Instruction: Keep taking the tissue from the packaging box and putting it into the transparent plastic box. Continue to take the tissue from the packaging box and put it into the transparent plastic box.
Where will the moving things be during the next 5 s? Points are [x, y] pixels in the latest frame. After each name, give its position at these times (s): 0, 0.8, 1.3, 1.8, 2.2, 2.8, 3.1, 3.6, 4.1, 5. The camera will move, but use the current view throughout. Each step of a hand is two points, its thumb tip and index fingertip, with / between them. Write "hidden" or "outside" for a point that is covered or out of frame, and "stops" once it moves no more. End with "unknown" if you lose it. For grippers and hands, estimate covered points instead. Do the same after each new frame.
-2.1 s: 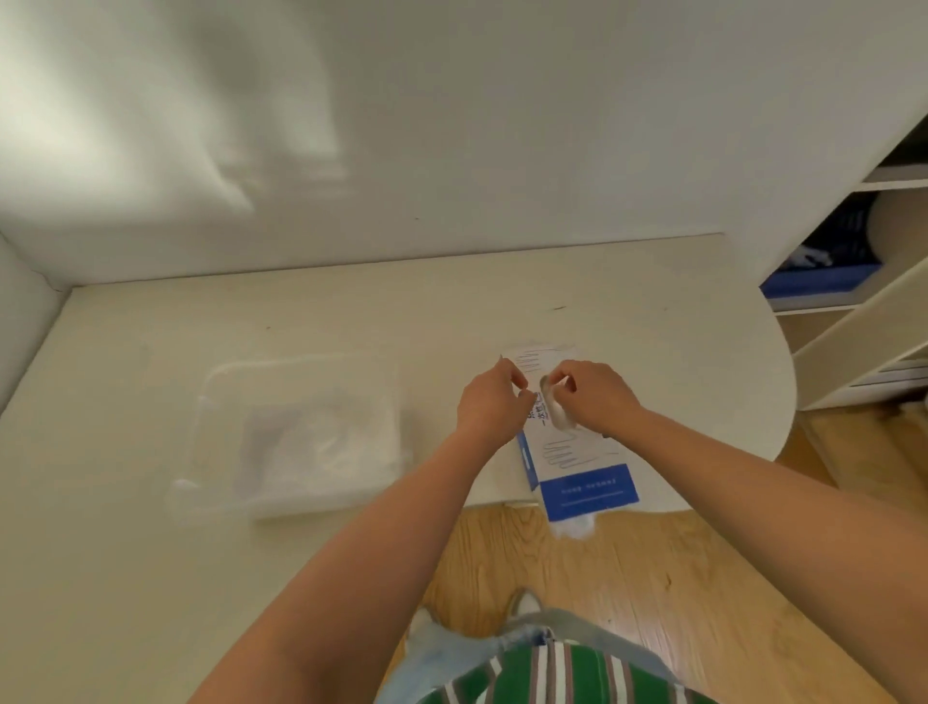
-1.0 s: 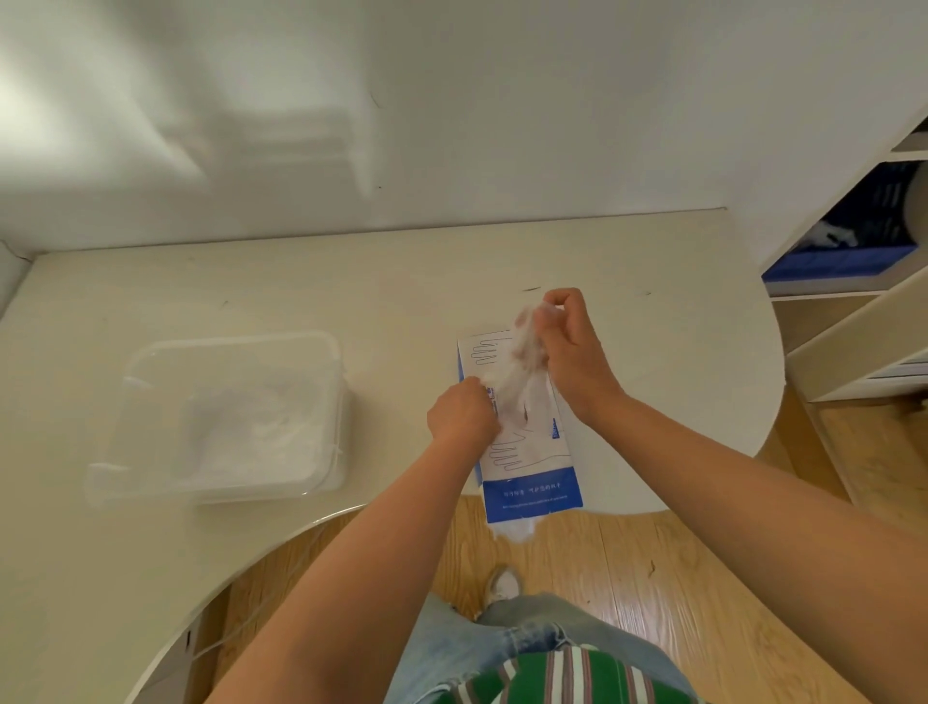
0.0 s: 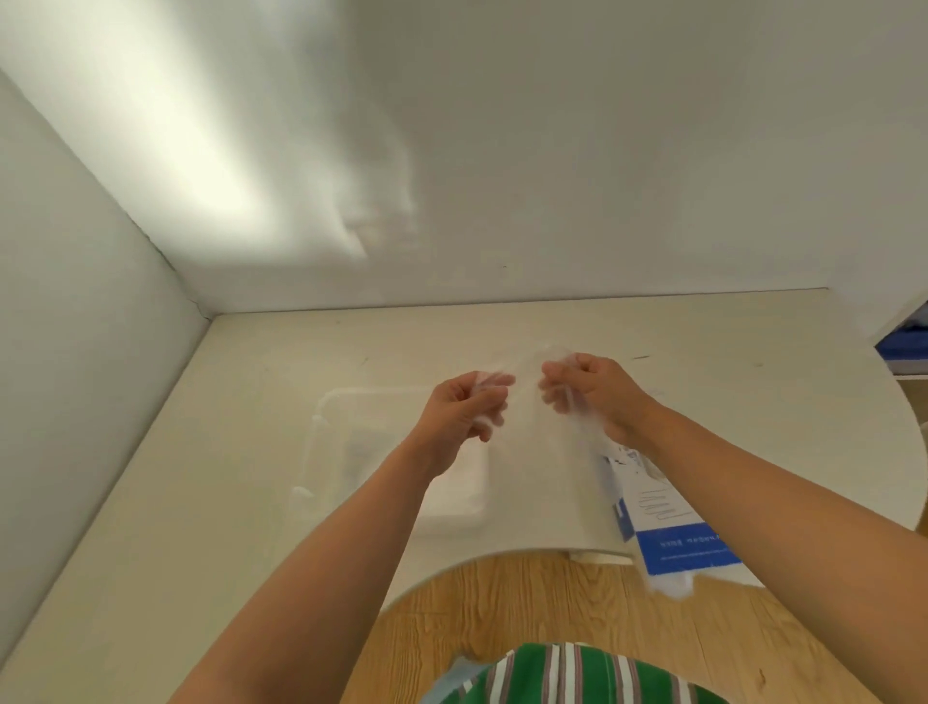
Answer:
thin translucent plastic glove: [539, 424] [394, 460] [416, 469] [407, 467] hidden hidden hidden hidden hidden hidden
thin translucent plastic glove: hidden hidden hidden hidden hidden hidden [660, 451] [667, 411] [620, 418] [436, 468]
left hand: [507, 393]/[513, 386] [367, 419]/[372, 427] [405, 468]/[398, 441] [380, 465]/[384, 453] [501, 381]/[496, 390] [637, 472]/[616, 450] [638, 476]/[614, 449] [623, 438]/[626, 446] [603, 373]/[612, 377] [414, 413]/[412, 420]
right hand: [542, 369]/[545, 382] [397, 462]/[400, 432] [417, 500]/[417, 436] [420, 472]/[419, 444] [544, 382]/[538, 389] [653, 453]/[652, 448] [649, 423]/[650, 422] [680, 362]/[681, 364] [614, 387]/[625, 361] [418, 407]/[419, 396]

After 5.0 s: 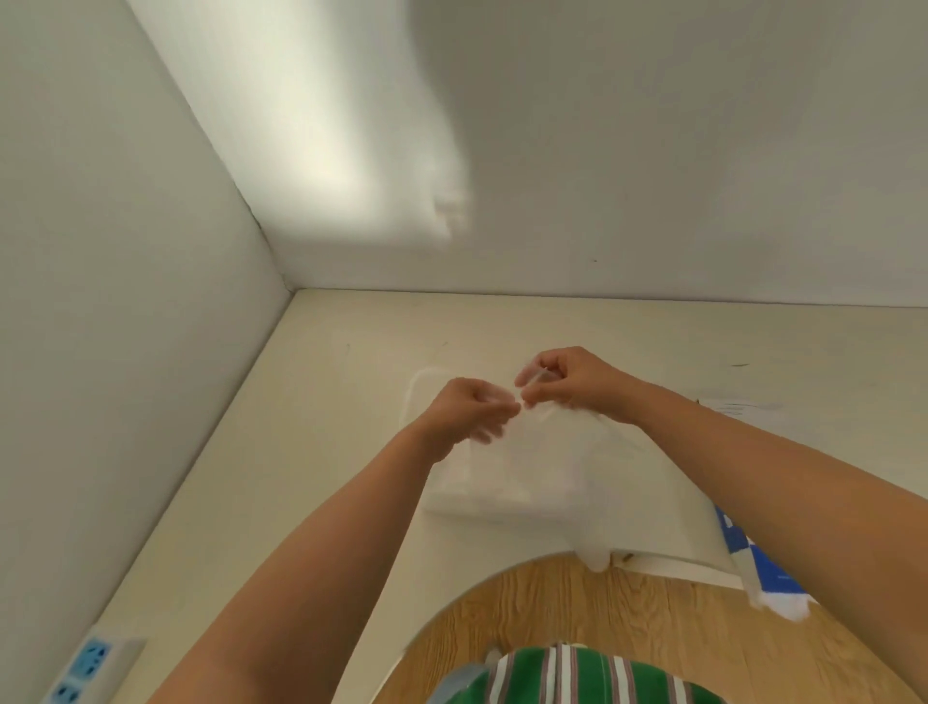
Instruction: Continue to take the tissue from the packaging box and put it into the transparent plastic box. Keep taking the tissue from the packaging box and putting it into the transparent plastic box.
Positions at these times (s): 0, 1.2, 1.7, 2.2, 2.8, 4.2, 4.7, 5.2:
thin translucent plastic glove: [536, 457] [491, 459] hidden hidden hidden hidden hidden hidden
thin translucent plastic glove: hidden hidden hidden [765, 467] [772, 466] [632, 424] [527, 429] [492, 453]
left hand: [518, 400]/[512, 407] [473, 479]/[468, 428] [509, 375]/[508, 386] [740, 448]/[733, 451] [746, 473]/[733, 462] [616, 361]/[640, 357] [454, 332]/[482, 369] [444, 390]/[448, 402]
right hand: [522, 395]/[521, 383] [510, 498]/[493, 419] [541, 377]/[530, 381] [774, 448]/[763, 450] [766, 445]/[768, 446] [674, 381]/[648, 390] [556, 384]/[546, 380] [487, 395]/[484, 384]

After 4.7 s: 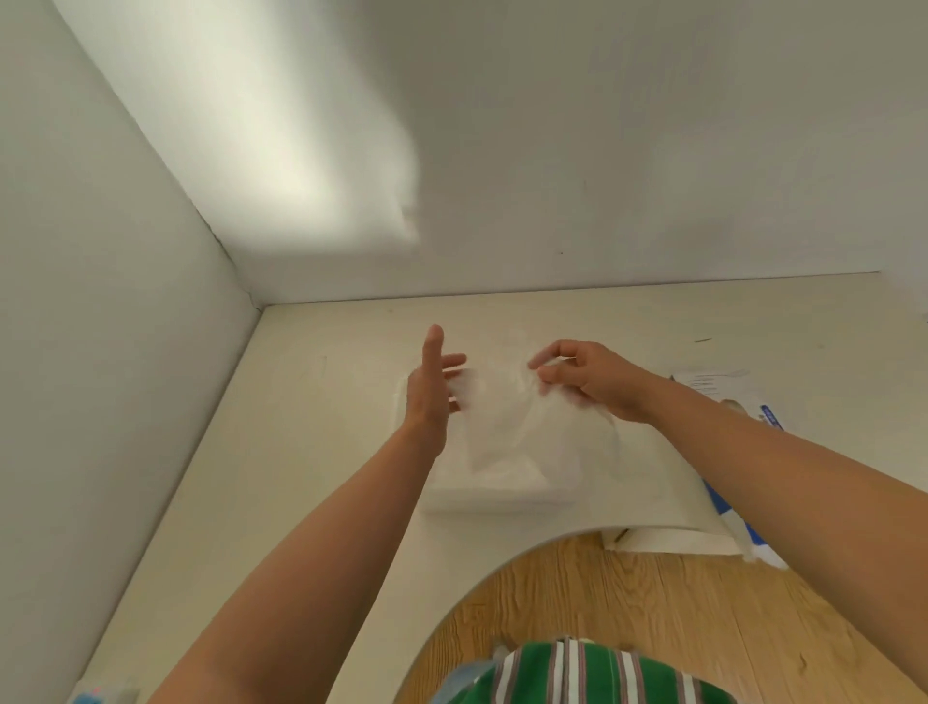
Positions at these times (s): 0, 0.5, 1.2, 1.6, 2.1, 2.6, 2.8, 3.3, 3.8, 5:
thin translucent plastic glove: [519, 418] [485, 447] [486, 452] [478, 448] hidden hidden hidden hidden hidden hidden
thin translucent plastic glove: hidden hidden hidden hidden hidden [729, 425] [729, 428] [776, 396] [740, 425] [494, 422]
left hand: [438, 330]/[468, 365] [432, 390]/[436, 402] [467, 462]/[455, 423] [457, 432]/[455, 424] [657, 377]/[659, 378] [732, 439]/[717, 435] [724, 443]/[709, 433] [718, 436]/[722, 447] [731, 368]/[714, 403] [459, 364]/[458, 377]
right hand: [542, 372]/[532, 369] [475, 390]/[471, 379] [494, 481]/[482, 415] [488, 451]/[482, 418] [697, 372]/[680, 375] [734, 426]/[720, 405] [736, 422]/[732, 427] [799, 344]/[799, 346] [737, 386]/[738, 377] [508, 406]/[522, 404]

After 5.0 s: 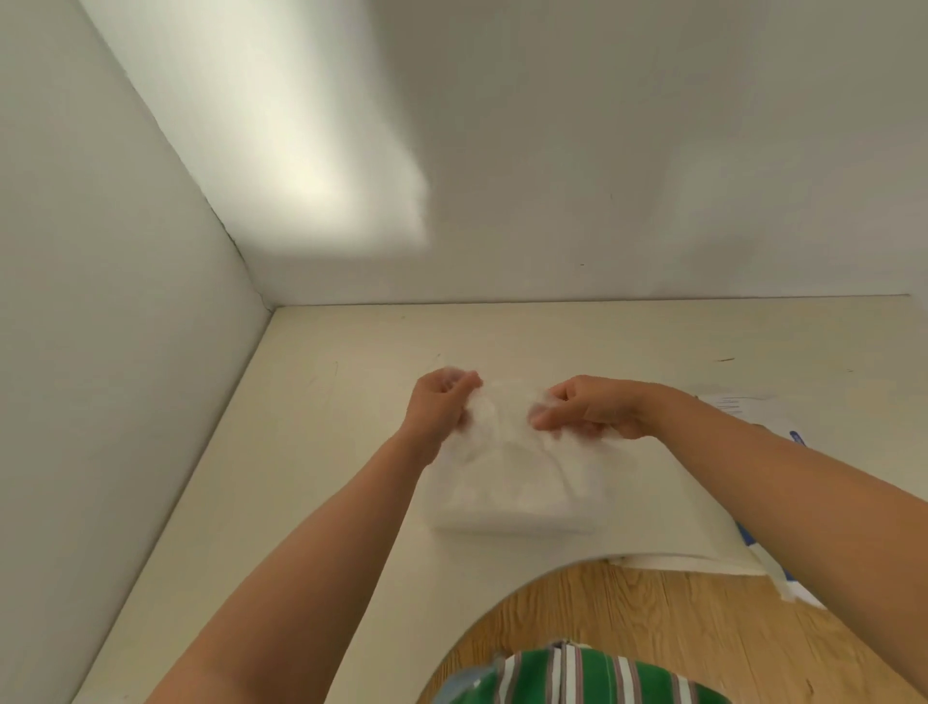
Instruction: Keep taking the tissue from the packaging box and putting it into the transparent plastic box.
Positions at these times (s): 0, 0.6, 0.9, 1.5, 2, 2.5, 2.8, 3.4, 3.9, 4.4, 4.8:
thin translucent plastic glove: [515, 443] [495, 461] [506, 468] [498, 468] hidden hidden hidden hidden hidden hidden hidden
thin translucent plastic glove: hidden hidden hidden hidden hidden [768, 454] [763, 459] [817, 411] [799, 449] [690, 428] [604, 421]
left hand: [479, 380]/[478, 393] [461, 419]/[458, 419] [481, 437]/[491, 420] [481, 494]/[477, 435] [594, 382]/[590, 387] [766, 465]/[749, 457] [760, 474]/[743, 460] [762, 472]/[740, 462] [772, 384]/[752, 432] [662, 396]/[674, 409] [576, 379]/[584, 402]
right hand: [531, 427]/[545, 426] [497, 463]/[491, 427] [496, 491]/[488, 436] [509, 499]/[511, 431] [637, 386]/[627, 393] [787, 452]/[763, 434] [783, 458]/[760, 451] [846, 362]/[843, 365] [794, 411]/[796, 406] [707, 380]/[680, 422] [588, 383]/[593, 388]

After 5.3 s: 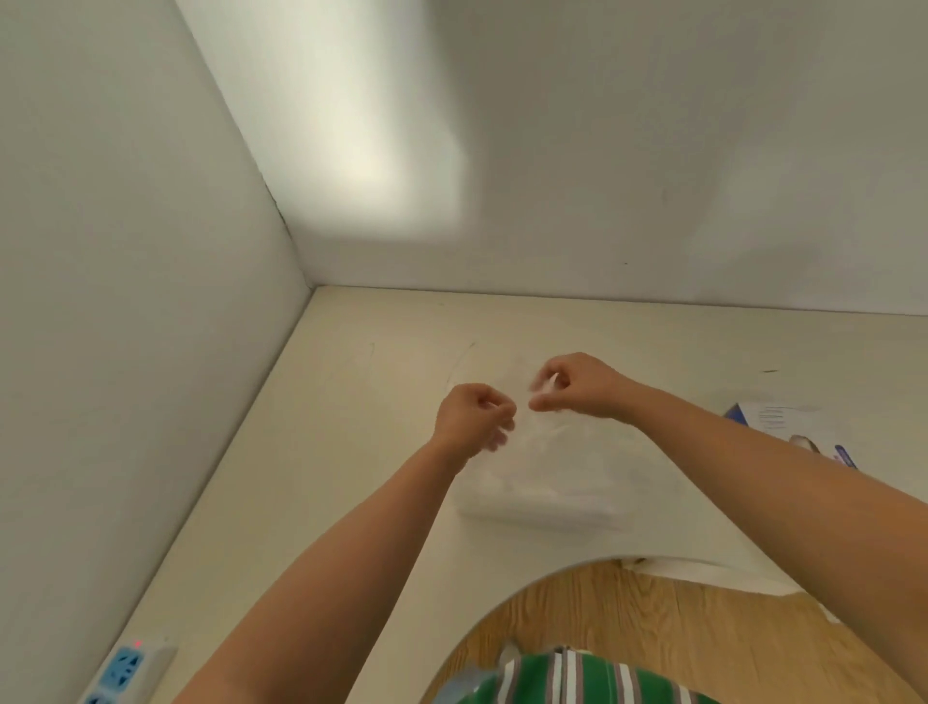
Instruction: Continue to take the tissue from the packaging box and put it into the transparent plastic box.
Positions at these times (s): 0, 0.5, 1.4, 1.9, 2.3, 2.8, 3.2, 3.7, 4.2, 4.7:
thin translucent plastic glove: [544, 443] [526, 453] [525, 453] hidden hidden hidden hidden hidden hidden hidden
thin translucent plastic glove: hidden hidden hidden hidden [800, 463] [818, 472] [877, 434] [828, 461] [726, 421] [618, 394]
left hand: [509, 408]/[509, 408] [479, 429]/[488, 397] [508, 449]/[495, 424] [710, 392]/[698, 392] [803, 480]/[784, 471] [790, 482]/[773, 467] [798, 463]/[795, 474] [803, 391]/[784, 404] [701, 365]/[692, 372] [587, 350]/[569, 362]
right hand: [527, 405]/[533, 391] [522, 463]/[517, 418] [537, 461]/[531, 426] [744, 404]/[733, 404] [807, 465]/[786, 441] [812, 444]/[809, 445] [908, 375]/[896, 379] [807, 396]/[808, 395] [730, 363]/[722, 363] [647, 338]/[647, 347]

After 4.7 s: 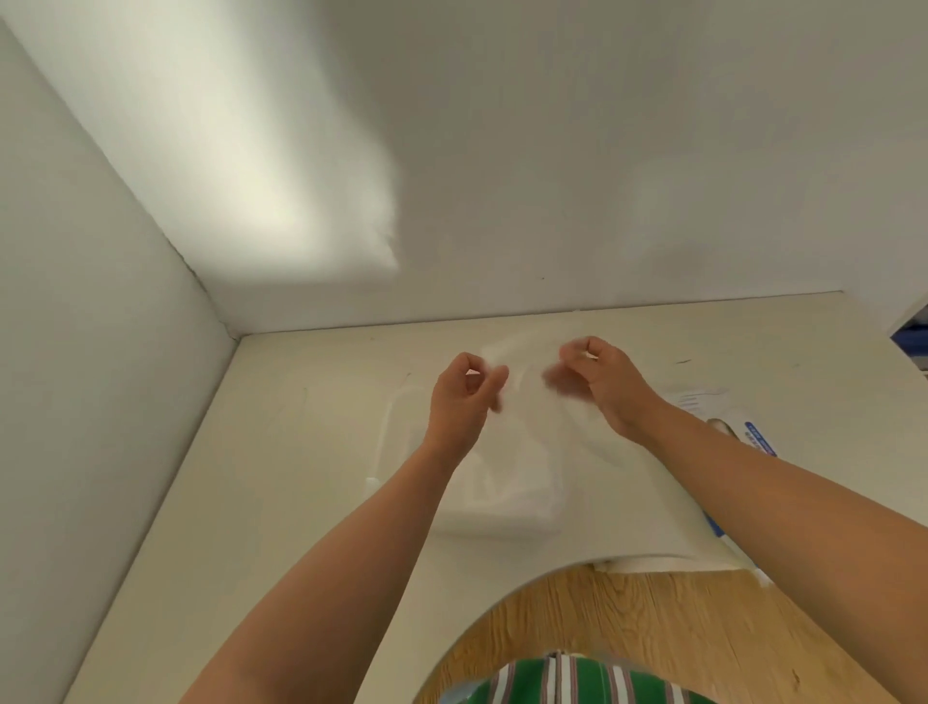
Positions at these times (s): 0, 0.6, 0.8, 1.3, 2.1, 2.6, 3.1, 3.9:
thin translucent plastic glove: [539, 406] [485, 457] [480, 466] [484, 473] hidden hidden hidden hidden
thin translucent plastic glove: hidden hidden hidden hidden hidden [718, 443] [721, 452] [768, 414]
left hand: [504, 368]/[489, 382] [443, 418]/[444, 421] [428, 417]/[432, 421] [467, 456]/[466, 436] [547, 380]/[544, 390] [720, 447]/[710, 437] [722, 465]/[696, 441] [685, 370]/[704, 391]
right hand: [559, 349]/[560, 357] [470, 391]/[470, 376] [461, 422]/[455, 411] [485, 497]/[466, 440] [575, 376]/[562, 380] [722, 433]/[711, 435] [721, 439]/[715, 448] [773, 361]/[770, 365]

